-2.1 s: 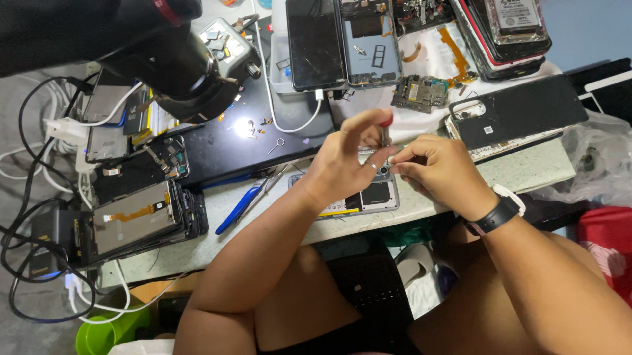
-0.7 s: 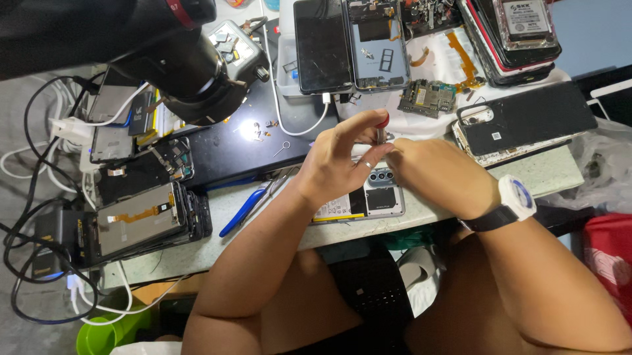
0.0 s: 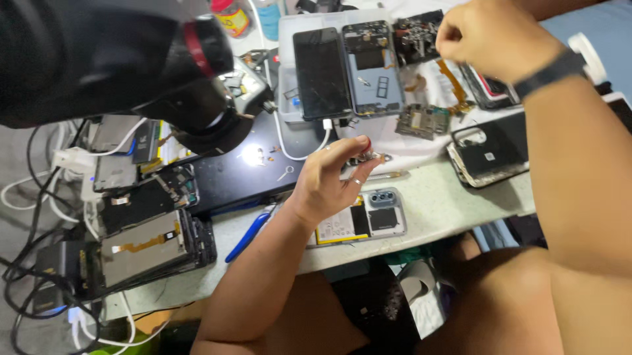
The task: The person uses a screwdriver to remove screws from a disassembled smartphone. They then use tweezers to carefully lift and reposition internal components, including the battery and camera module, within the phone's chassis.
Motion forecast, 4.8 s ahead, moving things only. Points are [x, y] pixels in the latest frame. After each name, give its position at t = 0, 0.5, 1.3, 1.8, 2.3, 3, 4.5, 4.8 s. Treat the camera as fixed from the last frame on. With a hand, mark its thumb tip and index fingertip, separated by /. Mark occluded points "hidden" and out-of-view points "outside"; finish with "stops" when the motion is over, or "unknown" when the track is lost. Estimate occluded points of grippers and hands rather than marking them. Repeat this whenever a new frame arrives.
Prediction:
red-capped precision screwdriver: [363, 151] [359, 143] [358, 142] [390, 173] [397, 184] [401, 185] [416, 191] [410, 186]
left hand: [377, 163]/[362, 139] [374, 155]/[354, 131] [372, 159]/[351, 130] [392, 192]/[390, 161] [399, 198]/[397, 173] [391, 198]/[407, 172] [405, 200]/[413, 184] [402, 199]/[414, 173]
right hand: [447, 48]/[449, 47] [420, 26]/[426, 24] [420, 19]/[419, 18] [396, 227]/[401, 160] [394, 231]/[404, 181] [394, 231]/[398, 194] stops

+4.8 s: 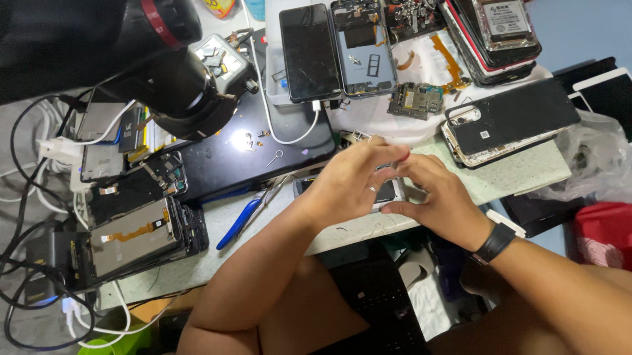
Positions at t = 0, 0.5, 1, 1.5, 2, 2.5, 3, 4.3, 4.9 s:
red-capped precision screwdriver: [400, 163] [399, 165] [405, 171] [404, 172] [388, 161] stops
left hand: [392, 177]/[403, 148] [396, 176]/[397, 156] [397, 188]/[399, 161] [400, 189]/[404, 161] [393, 173]/[387, 143] [393, 174]/[389, 143] [393, 173]/[387, 145] [389, 177]/[394, 141] [394, 181]/[390, 140]
right hand: [385, 212]/[393, 175] [385, 209]/[391, 177] [392, 193]/[391, 173] stops

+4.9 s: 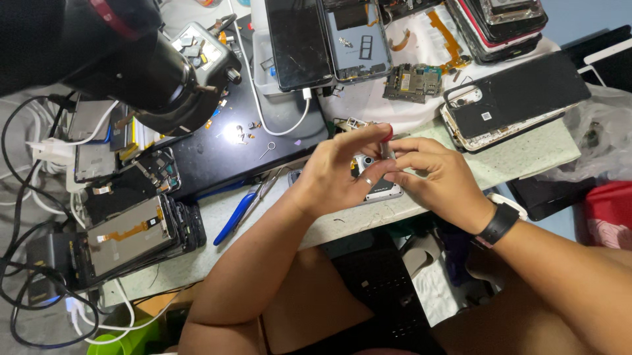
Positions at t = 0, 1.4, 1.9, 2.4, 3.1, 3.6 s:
red-capped precision screwdriver: [386, 145] [362, 165] [354, 164] [355, 171] [360, 172] [364, 169]
left hand: [391, 169]/[385, 126] [361, 180]/[356, 154] [367, 175]/[352, 151] [367, 179]/[352, 157] [368, 179]/[358, 158] [371, 181]/[359, 153]
right hand: [391, 178]/[387, 167] [363, 185]/[368, 175] stops

